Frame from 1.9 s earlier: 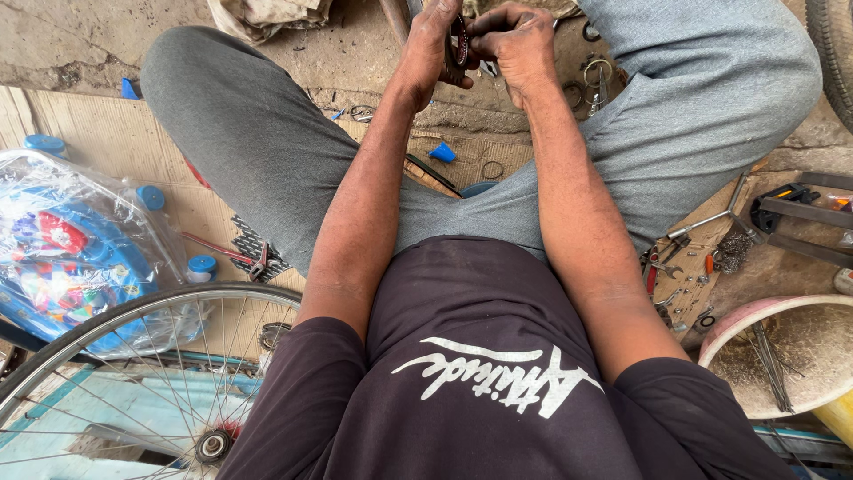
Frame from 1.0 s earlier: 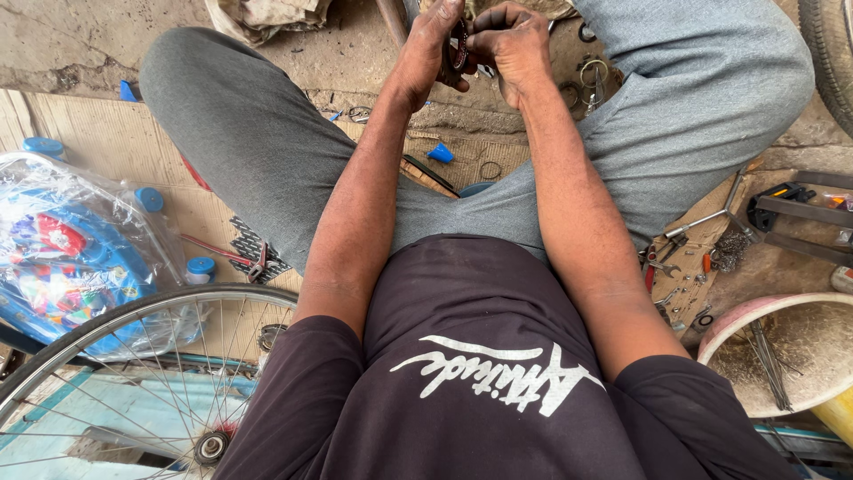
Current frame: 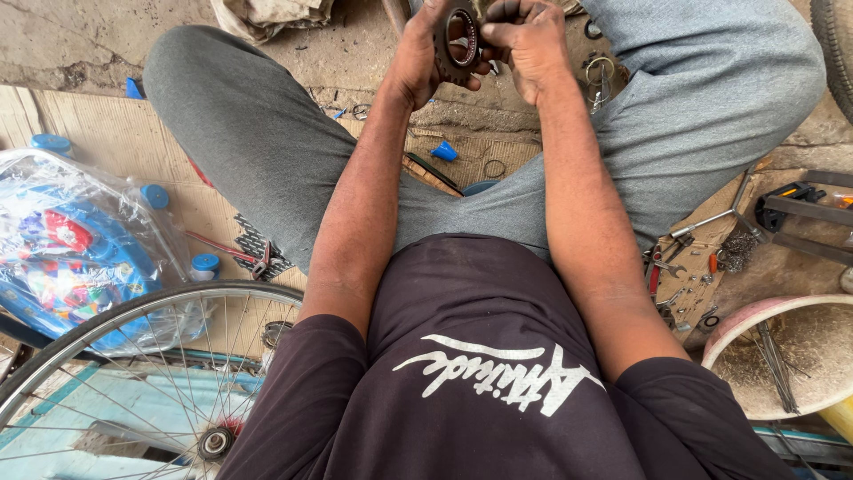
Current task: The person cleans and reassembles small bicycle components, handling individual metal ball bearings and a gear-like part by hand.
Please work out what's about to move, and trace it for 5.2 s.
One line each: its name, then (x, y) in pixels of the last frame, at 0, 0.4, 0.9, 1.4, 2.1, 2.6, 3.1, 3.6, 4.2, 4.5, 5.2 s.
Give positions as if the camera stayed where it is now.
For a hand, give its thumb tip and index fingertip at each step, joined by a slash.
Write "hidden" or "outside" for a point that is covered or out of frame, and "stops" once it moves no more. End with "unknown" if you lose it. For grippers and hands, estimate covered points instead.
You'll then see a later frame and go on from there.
toothed metal freewheel sprocket: (457, 40) (454, 32) (458, 40) (460, 40) (463, 37) (458, 43) (430, 31) (450, 40) (452, 36) stops
left hand: outside/(481, 12) outside/(482, 16) outside/(477, 24) outside/(473, 19) outside/(476, 7) (441, 1)/(463, 19) outside (444, 2)/outside outside outside outside
right hand: (483, 27)/(494, 18) (504, 26)/(501, 10) (489, 31)/(485, 20) (482, 32)/(480, 21) outside outside/(505, 8) (527, 18)/(521, 10) (486, 34)/(478, 20) (477, 29)/(476, 17) stops

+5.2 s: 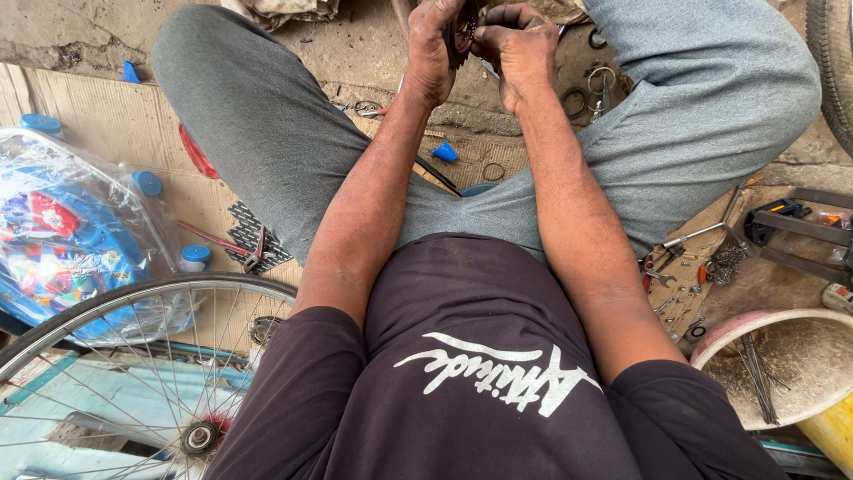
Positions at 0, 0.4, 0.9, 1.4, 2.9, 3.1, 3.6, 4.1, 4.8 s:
small steel ball bearings: hidden hidden (485, 51) (522, 34) hidden hidden (509, 27) hidden hidden
left hand: outside outside (441, 0)/outside outside outside outside outside outside/(491, 5) outside/(487, 4)
right hand: (481, 31)/(489, 21) (484, 23)/(493, 15) (485, 32)/(496, 21) (525, 19)/(525, 6) (489, 26)/(495, 19) (486, 23)/(497, 18) (517, 28)/(515, 9) (496, 30)/(496, 18) (491, 29)/(495, 17)

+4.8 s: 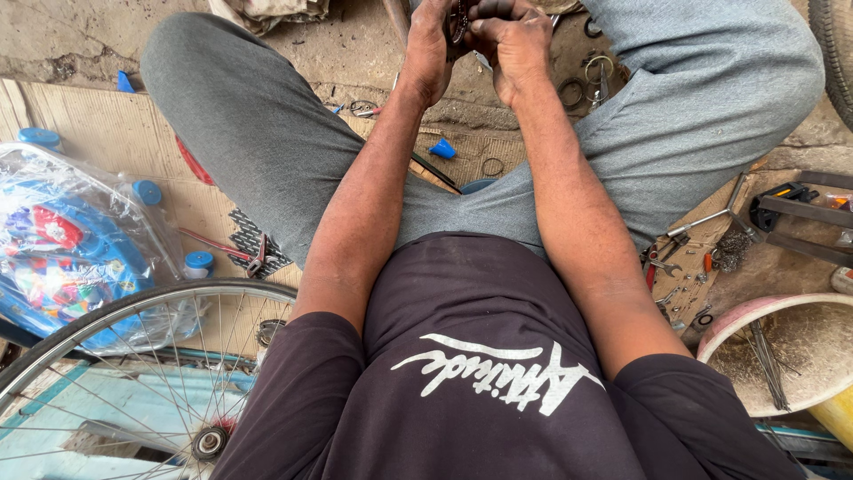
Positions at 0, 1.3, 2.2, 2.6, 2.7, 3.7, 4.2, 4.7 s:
right hand: (478, 25)/(482, 12) (480, 30)/(492, 15) (480, 22)/(495, 12) (475, 33)/(492, 18) (478, 29)/(496, 13) (484, 26)/(497, 12) (484, 27)/(499, 21) unknown

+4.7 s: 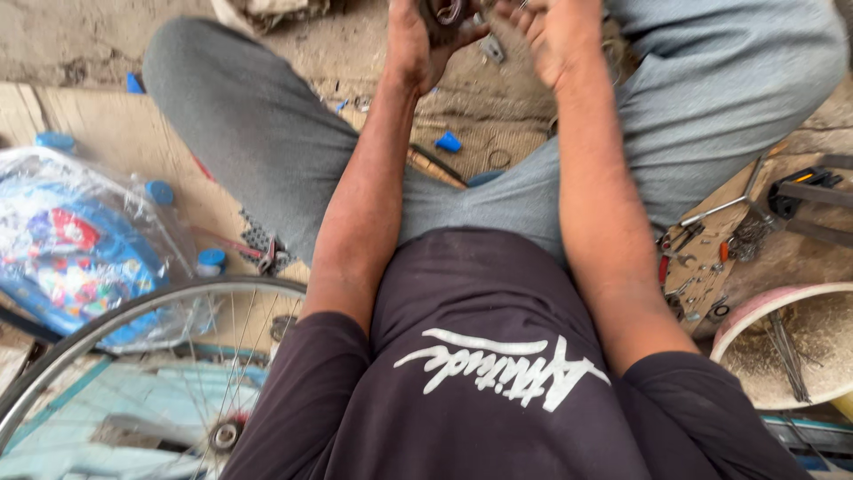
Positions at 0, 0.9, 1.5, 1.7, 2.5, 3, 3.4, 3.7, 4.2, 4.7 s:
toothed metal freewheel sprocket: (444, 13) (457, 13) (456, 16) (456, 15) (456, 10) (449, 11) (459, 20) stops

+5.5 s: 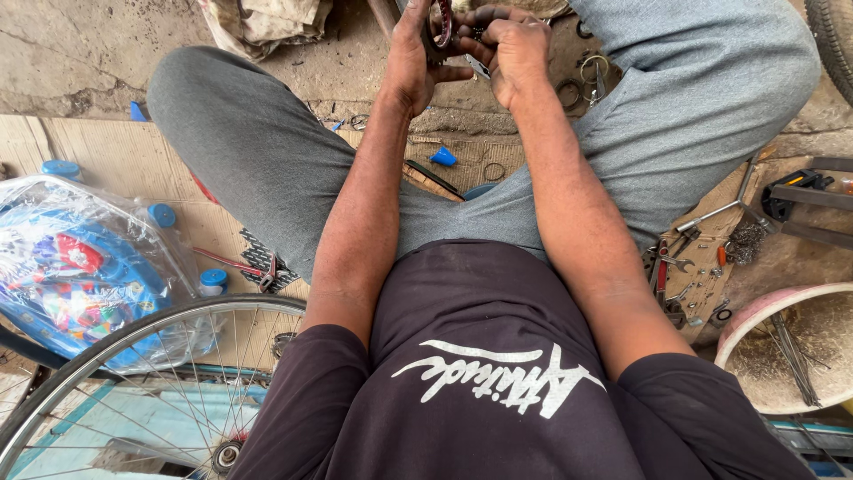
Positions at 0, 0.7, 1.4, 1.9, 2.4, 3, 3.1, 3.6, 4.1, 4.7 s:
toothed metal freewheel sprocket: (439, 27) (450, 34) (449, 32) (441, 31) (451, 36) stops
left hand: outside/(462, 11) (438, 12)/outside (427, 12)/(469, 1) (416, 1)/(464, 2) (437, 8)/(474, 11) (434, 7)/(473, 4) (434, 8)/(472, 4) (438, 8)/(476, 10) (435, 11)/(472, 9) (421, 9)/outside
right hand: (489, 31)/(481, 14) (467, 31)/(468, 20) (467, 27)/(477, 21) (492, 31)/(485, 12) (471, 31)/(474, 20) (476, 25)/(479, 16) (474, 22)/(479, 14) (473, 28)/(483, 15) (465, 30)/(496, 6) (470, 27)/(488, 17)

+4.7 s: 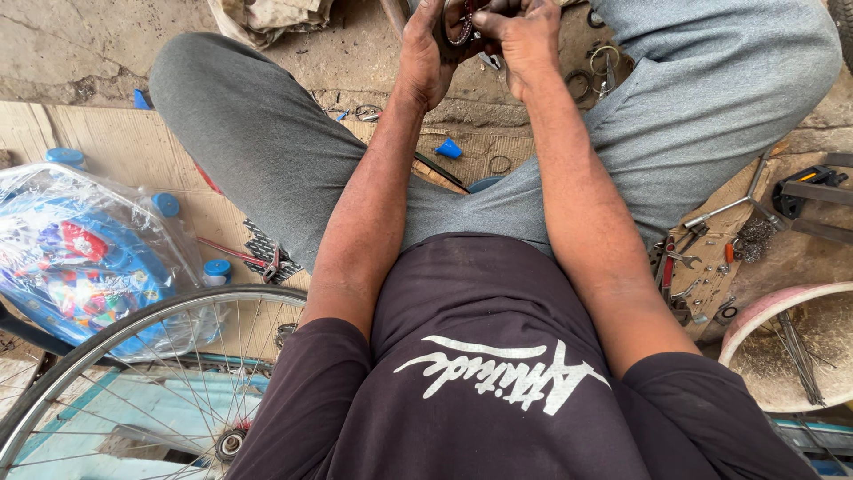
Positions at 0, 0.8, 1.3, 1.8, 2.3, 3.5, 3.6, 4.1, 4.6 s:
toothed metal freewheel sprocket: (457, 24) (450, 20) (440, 32) (453, 36) (454, 35) stops
left hand: outside outside outside outside/(465, 1) outside/(466, 8) outside outside outside outside
right hand: (477, 17)/(496, 7) (477, 33)/(493, 36) (511, 28)/(508, 15) (479, 31)/(474, 19) (471, 31)/(474, 18) (467, 31)/(478, 17) (472, 33)/(483, 19) (470, 18)/(486, 12) (474, 25)/(484, 11)

